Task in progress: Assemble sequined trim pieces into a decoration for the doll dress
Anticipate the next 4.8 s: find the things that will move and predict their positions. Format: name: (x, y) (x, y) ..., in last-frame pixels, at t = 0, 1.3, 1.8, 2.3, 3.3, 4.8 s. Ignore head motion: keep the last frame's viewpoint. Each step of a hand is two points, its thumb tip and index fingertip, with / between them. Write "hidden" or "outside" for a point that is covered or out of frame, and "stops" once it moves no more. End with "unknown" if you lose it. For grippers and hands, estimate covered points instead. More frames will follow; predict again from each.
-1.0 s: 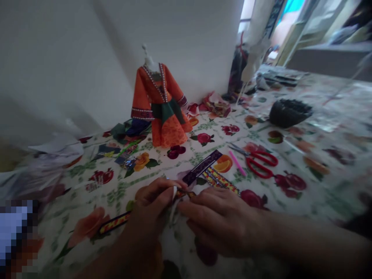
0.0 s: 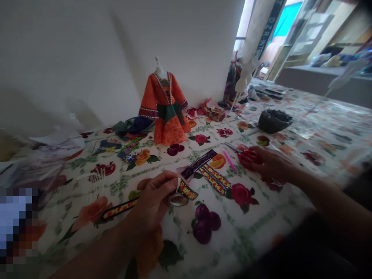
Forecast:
red-handled scissors: (246, 157) hidden hidden (209, 197) (210, 197) hidden
yellow sequined trim strip: (186, 190) (179, 187) (179, 186) (179, 185) (180, 185) (180, 182)
left hand: (181, 181)/(180, 181) (175, 175)/(173, 177) (173, 174)/(172, 176) (172, 174)/(172, 176) (174, 175)/(173, 176) (177, 175)/(174, 176)

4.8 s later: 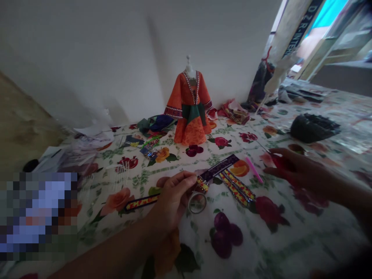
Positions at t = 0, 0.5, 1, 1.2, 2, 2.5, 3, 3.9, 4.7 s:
yellow sequined trim strip: (202, 184) (203, 186) (209, 194) (209, 195) (212, 200) (210, 200) (211, 201) (211, 199) (213, 203)
thin white tape roll: (197, 203) (197, 204) (199, 210) (198, 211) hidden hidden hidden (196, 215) (197, 217)
left hand: (199, 178)/(195, 177) (203, 180)/(199, 179) (208, 187)/(210, 186) (209, 189)/(209, 189) (210, 192)/(208, 196) (210, 192)/(207, 194) (211, 194)/(207, 198) (210, 194)/(209, 196) (211, 194)/(208, 201)

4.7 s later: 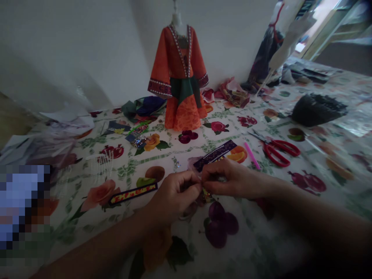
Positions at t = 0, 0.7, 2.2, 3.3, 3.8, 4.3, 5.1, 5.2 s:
yellow sequined trim strip: (206, 195) (206, 192) (205, 191) (204, 190) (205, 187) (191, 167) (192, 169) (194, 171)
thin white tape roll: (189, 211) (188, 209) (189, 209) (189, 209) (190, 207) (190, 188) (199, 167) (202, 166)
left hand: (205, 185)/(201, 192) (205, 184)/(200, 191) (204, 184)/(202, 188) (204, 184)/(201, 188) (203, 182)/(201, 183) (186, 163)/(184, 166) (189, 172)/(192, 174) (192, 174)/(194, 175)
right hand: (206, 189)/(207, 192) (209, 186)/(207, 190) (207, 184)/(208, 189) (207, 184)/(208, 189) (207, 178)/(206, 184) (204, 175)/(208, 186) (193, 182)/(196, 178) (193, 179)/(196, 175)

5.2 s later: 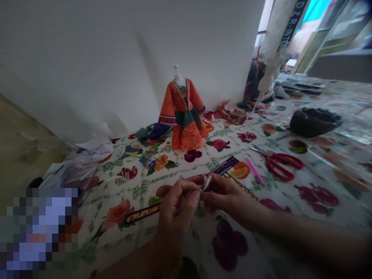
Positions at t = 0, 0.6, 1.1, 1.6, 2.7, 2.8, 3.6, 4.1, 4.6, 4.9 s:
yellow sequined trim strip: (199, 188) (202, 191) (199, 189) (184, 177) (191, 180) (191, 180) (210, 202) (210, 207) stops
thin white tape roll: (206, 183) (202, 180) (207, 177) (208, 186) (215, 184) (215, 183) (235, 147) stops
left hand: (197, 190)/(199, 192) (200, 193)/(203, 196) (195, 189)/(196, 192) (177, 176)/(178, 178) (185, 179)/(187, 183) (185, 179)/(187, 183) (202, 190)/(201, 196) (205, 194)/(206, 202) (202, 191)/(206, 201) (210, 197)/(207, 202)
right hand: (199, 196)/(202, 192) (199, 198)/(194, 186) (204, 191)/(204, 185) (209, 185)/(206, 177) (213, 172)/(212, 178) (213, 172)/(213, 176) (234, 148)/(234, 148) (213, 205)/(206, 194) (209, 195)/(214, 196) (209, 190)/(214, 192)

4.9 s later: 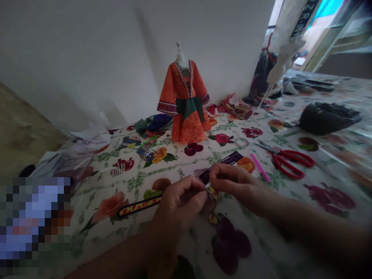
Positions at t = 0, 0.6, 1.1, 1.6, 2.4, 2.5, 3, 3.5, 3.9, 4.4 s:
yellow sequined trim strip: (212, 203) (209, 209) (209, 208) (209, 209) (207, 207) (207, 208) (209, 212) stops
left hand: (210, 191)/(207, 198) (204, 193)/(207, 204) (205, 192)/(208, 202) (204, 194)/(205, 206) (205, 192)/(204, 200) (204, 192)/(205, 200) (204, 193)/(208, 199) (205, 195)/(207, 200) (204, 196)/(205, 202) (204, 200)/(207, 206)
right hand: (209, 184)/(215, 187) (209, 194)/(212, 195) (208, 192)/(212, 194) (207, 192)/(210, 198) (210, 183)/(212, 181) (212, 184)/(215, 182) (210, 193)/(210, 195) (210, 192)/(210, 197) (209, 195)/(209, 196) (208, 199)/(211, 198)

